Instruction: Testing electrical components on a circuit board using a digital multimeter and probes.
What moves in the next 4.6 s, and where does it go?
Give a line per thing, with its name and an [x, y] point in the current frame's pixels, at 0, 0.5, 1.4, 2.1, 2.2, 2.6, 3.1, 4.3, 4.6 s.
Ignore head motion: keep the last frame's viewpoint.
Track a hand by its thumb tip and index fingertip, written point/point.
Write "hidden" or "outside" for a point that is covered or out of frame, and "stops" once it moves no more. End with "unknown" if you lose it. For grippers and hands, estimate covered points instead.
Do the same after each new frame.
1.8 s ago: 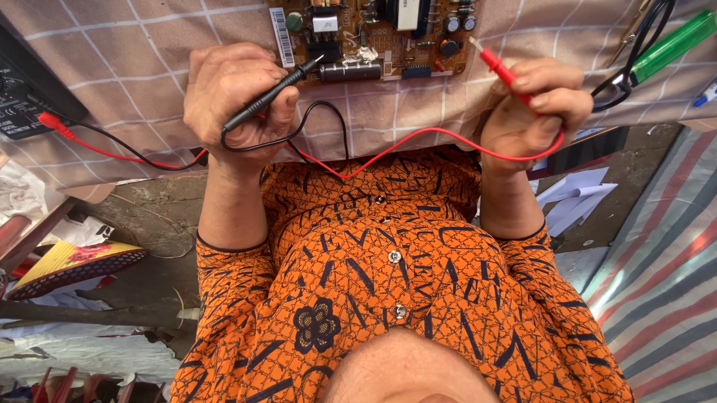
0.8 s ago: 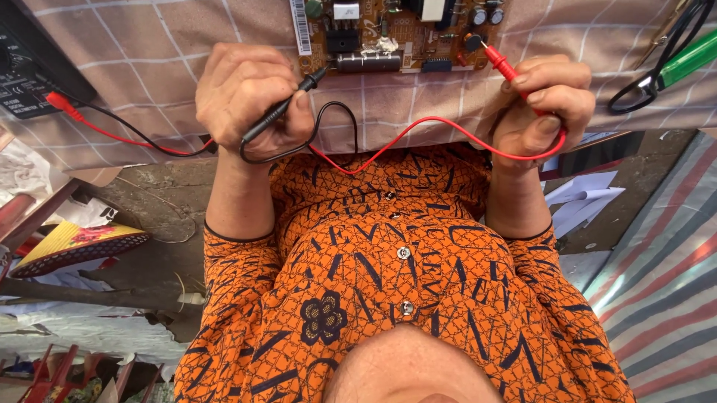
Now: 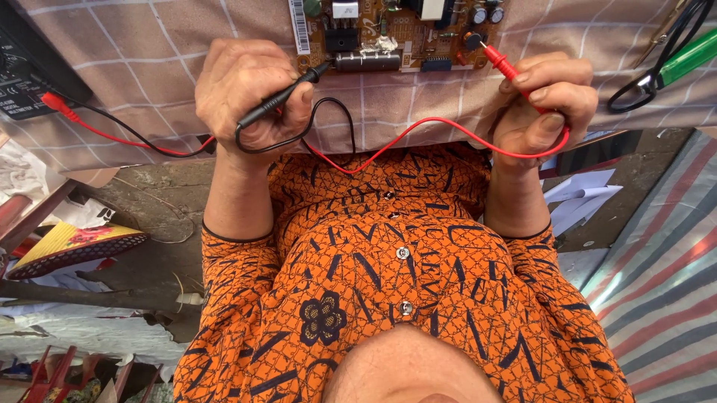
black multimeter probe: [281, 97] [278, 94] [294, 93] [310, 98] [313, 93] [314, 92] [316, 77] [267, 67] [275, 46]
red multimeter probe: [516, 77] [518, 77] [529, 83] [557, 95] [562, 92] [566, 88] [552, 70] [612, 43] [610, 45]
left hand: [306, 82]/[292, 81] [303, 75]/[289, 78] [322, 90]/[298, 80] [331, 101]/[306, 85] [331, 93]/[304, 80] [335, 88]/[310, 79] [338, 79]/[303, 71] [298, 67]/[273, 57] [306, 37]/[283, 33]
right hand: [559, 117]/[538, 102] [561, 112]/[540, 96] [554, 116]/[537, 100] [574, 112]/[538, 91] [582, 110]/[541, 88] [580, 102]/[544, 83] [566, 77]/[533, 67] [652, 44]/[627, 37] [648, 51]/[629, 35]

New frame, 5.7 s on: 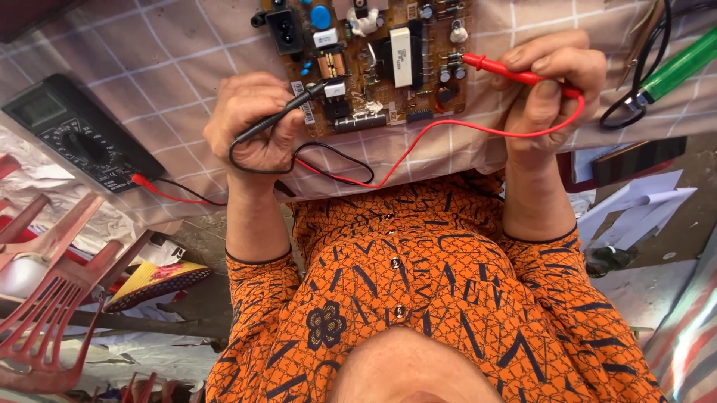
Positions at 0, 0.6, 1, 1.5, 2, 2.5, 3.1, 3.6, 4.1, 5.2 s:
black multimeter probe: [280, 113] [276, 119] [281, 115] [290, 126] [288, 126] [290, 119] [282, 116] [264, 109] [259, 105] [262, 100]
red multimeter probe: [518, 75] [526, 75] [514, 80] [538, 76] [533, 82] [520, 77] [519, 72] [524, 73] stops
left hand: [300, 110]/[285, 108] [287, 110]/[281, 114] [296, 110]/[292, 108] [298, 126]/[295, 113] [305, 118]/[296, 113] [308, 115]/[300, 112] [301, 112]/[290, 106] [277, 102]/[270, 100] [269, 95]/[263, 97] [275, 95]/[269, 89]
right hand: [551, 79]/[543, 70] [561, 72]/[557, 64] [531, 83]/[542, 65] [557, 81]/[553, 70] [554, 80]/[540, 80] [539, 77]/[535, 76] [543, 79]/[546, 69] [546, 76]/[550, 71] [546, 77]/[552, 69] [545, 70]/[549, 62]

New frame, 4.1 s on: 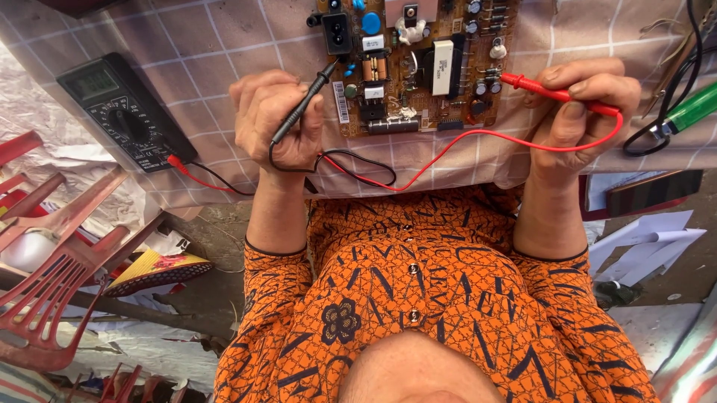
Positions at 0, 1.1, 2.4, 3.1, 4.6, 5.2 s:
black multimeter probe: [304, 103] [308, 99] [330, 120] [319, 118] [332, 127] [331, 121]
left hand: [315, 95]/[308, 96] [321, 95]/[314, 90] [347, 116]/[339, 107] [335, 113]/[324, 109] [347, 117]/[339, 113] [343, 120]/[341, 107]

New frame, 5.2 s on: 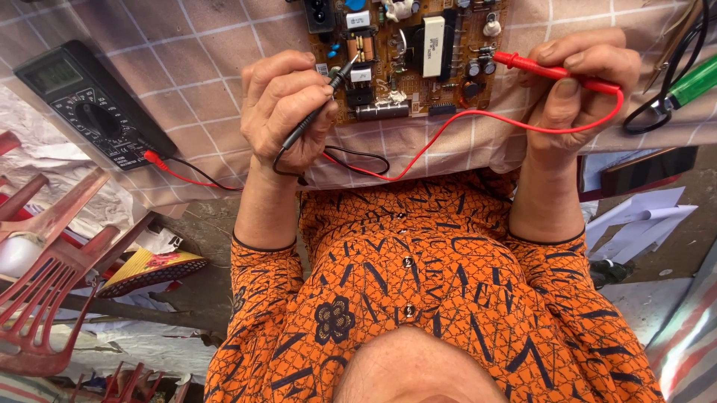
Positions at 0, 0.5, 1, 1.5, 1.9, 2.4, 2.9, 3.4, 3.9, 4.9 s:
black multimeter probe: [317, 106] [325, 84] [317, 83] [316, 86] [312, 78] [314, 79] [314, 80] [317, 83] [320, 88] [331, 93]
red multimeter probe: [552, 73] [541, 71] [556, 62] [555, 64] [552, 62] [553, 62] [522, 78] [527, 76] [513, 74] [510, 74]
left hand: [330, 104]/[328, 90] [348, 72]/[338, 67] [341, 75]/[338, 61] [338, 77]/[332, 64] [333, 69]/[327, 60] [337, 72]/[329, 59] [337, 72]/[329, 59] [340, 75]/[328, 64] [341, 81]/[330, 68] [353, 86]/[340, 78]
right hand: [572, 75]/[577, 66] [557, 75]/[555, 63] [570, 71]/[614, 41] [575, 73]/[609, 56] [571, 72]/[601, 62] [575, 71]/[598, 67] [545, 88]/[560, 80] [549, 88]/[562, 84] [533, 85]/[546, 81] [532, 88]/[548, 84]

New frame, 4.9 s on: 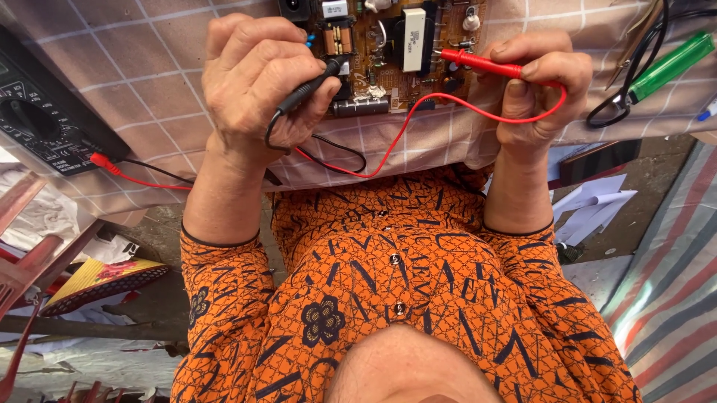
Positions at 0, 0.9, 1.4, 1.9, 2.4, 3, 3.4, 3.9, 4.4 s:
black multimeter probe: [309, 86] [296, 88] [299, 92] [295, 85] [305, 91] [299, 92] [263, 89] [286, 97] [279, 90]
left hand: [334, 78]/[318, 70] [321, 71]/[304, 72] [324, 75]/[306, 76] [319, 73]/[306, 66] [328, 79]/[318, 67] [322, 83]/[314, 71] [288, 74]/[279, 68] [307, 77]/[301, 79] [304, 78]/[298, 82]
right hand: [518, 81]/[530, 78] [521, 76]/[532, 73] [519, 77]/[530, 73] [522, 79]/[524, 75] [531, 83]/[533, 76] [532, 94]/[529, 86] [528, 86]/[532, 81] [532, 87]/[531, 76] [537, 69]/[531, 63]

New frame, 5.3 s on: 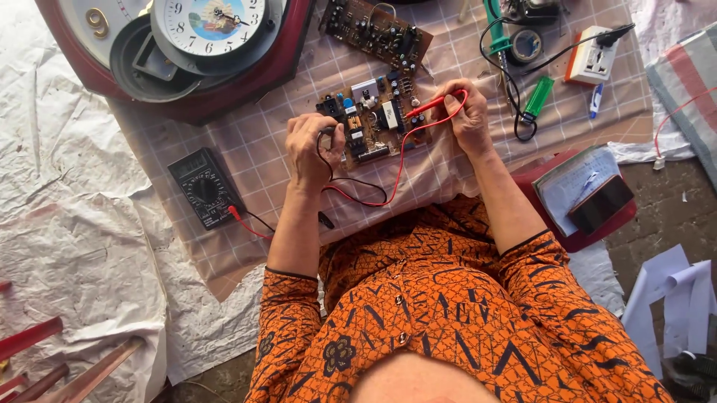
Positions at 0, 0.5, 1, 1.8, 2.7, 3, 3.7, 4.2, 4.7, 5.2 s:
black multimeter probe: [328, 131] [326, 128] [324, 128] [305, 120] [309, 90] [309, 93] [314, 95] [329, 98] [352, 104] [356, 103]
red multimeter probe: [431, 104] [434, 104] [436, 105] [454, 77] [449, 46] [432, 70] [436, 74] [441, 74] stops
left hand: [340, 124]/[338, 127] [338, 121]/[338, 126] [336, 122]/[337, 126] [316, 112]/[316, 111] [321, 85]/[321, 86] [322, 87]/[321, 90] [326, 90]/[324, 90] [343, 92]/[341, 93] [363, 93]/[361, 98] [366, 93]/[362, 98]
right hand: [444, 95]/[443, 94] [445, 96]/[443, 96] [447, 96]/[447, 96] [469, 63]/[467, 69] [461, 15]/[449, 30] [454, 54]/[444, 65] [457, 58]/[449, 69] [464, 54]/[456, 68] [468, 52]/[457, 66] [470, 55]/[457, 68]

